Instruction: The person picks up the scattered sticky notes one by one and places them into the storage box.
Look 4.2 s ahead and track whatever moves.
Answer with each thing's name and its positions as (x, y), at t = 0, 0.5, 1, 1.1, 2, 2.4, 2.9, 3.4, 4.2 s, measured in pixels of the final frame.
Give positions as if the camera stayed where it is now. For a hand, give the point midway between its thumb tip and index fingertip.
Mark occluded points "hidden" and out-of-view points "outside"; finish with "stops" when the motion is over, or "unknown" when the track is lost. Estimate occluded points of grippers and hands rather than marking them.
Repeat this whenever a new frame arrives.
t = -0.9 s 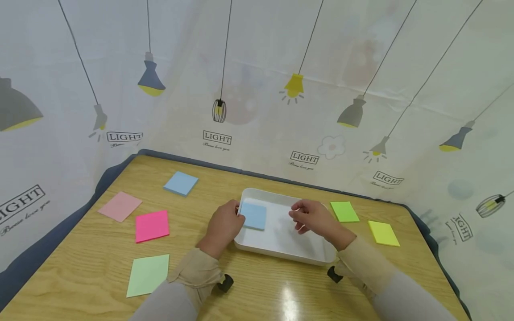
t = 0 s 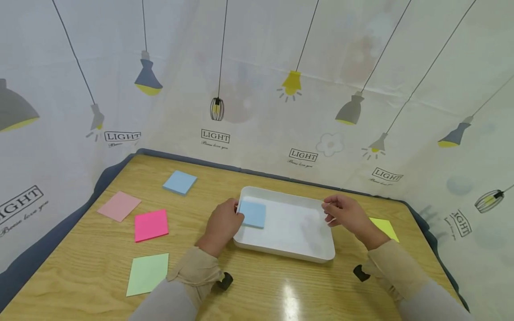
right hand: (320, 202) (338, 200) (355, 200) (358, 200) (374, 209) (378, 217) (373, 229) (376, 225) (378, 227)

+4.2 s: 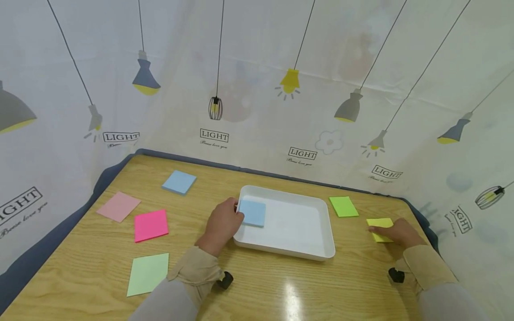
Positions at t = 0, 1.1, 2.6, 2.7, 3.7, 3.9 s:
yellow sticky note pad: (381, 230) (377, 225) (343, 205) (339, 205) (292, 210) (286, 210)
right hand: (378, 225) (376, 215) (346, 198) (343, 199) (300, 203) (294, 203)

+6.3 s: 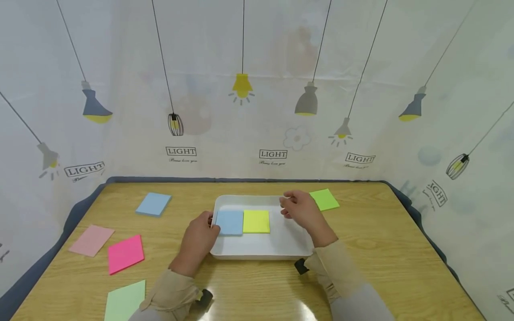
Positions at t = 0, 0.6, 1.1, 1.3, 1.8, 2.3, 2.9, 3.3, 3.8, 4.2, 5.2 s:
right hand: (282, 194) (319, 182) (325, 186) (324, 187) (321, 190) (317, 196) (320, 202) (322, 203) (327, 197) (328, 195) (325, 184)

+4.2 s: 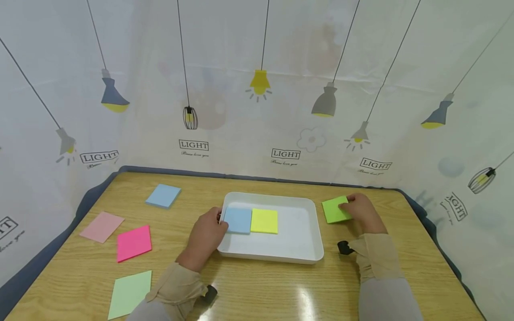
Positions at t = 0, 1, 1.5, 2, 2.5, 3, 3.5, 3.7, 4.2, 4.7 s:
lime green sticky note pad: (337, 209) (336, 199) (313, 197) (290, 205) (275, 210) (267, 214) (265, 218) stops
right hand: (340, 199) (338, 188) (318, 190) (296, 195) (282, 200) (277, 206) (276, 210) (276, 210) (277, 209) (275, 206)

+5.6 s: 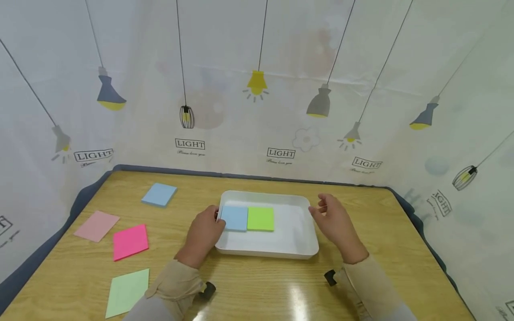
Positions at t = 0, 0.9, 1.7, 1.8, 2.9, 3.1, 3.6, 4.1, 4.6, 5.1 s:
left hand: (224, 211) (223, 212) (223, 211) (224, 210) (184, 221) (175, 230) (161, 267) (147, 284) (148, 284) (152, 284)
right hand: (311, 200) (307, 214) stops

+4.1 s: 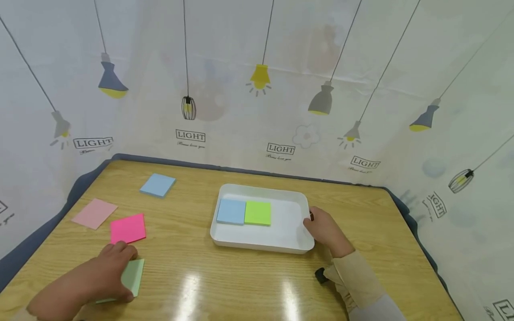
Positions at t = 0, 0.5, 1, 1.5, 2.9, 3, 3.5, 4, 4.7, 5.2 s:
pale mint green sticky note pad: (125, 281) (125, 286) (128, 288) (148, 273) (232, 224) (233, 221) (250, 214) (273, 213) (291, 216) (296, 219)
left hand: (144, 273) (145, 273) (149, 273) (164, 258) (228, 211) (229, 207) (241, 199) (262, 200) (280, 205) (281, 210)

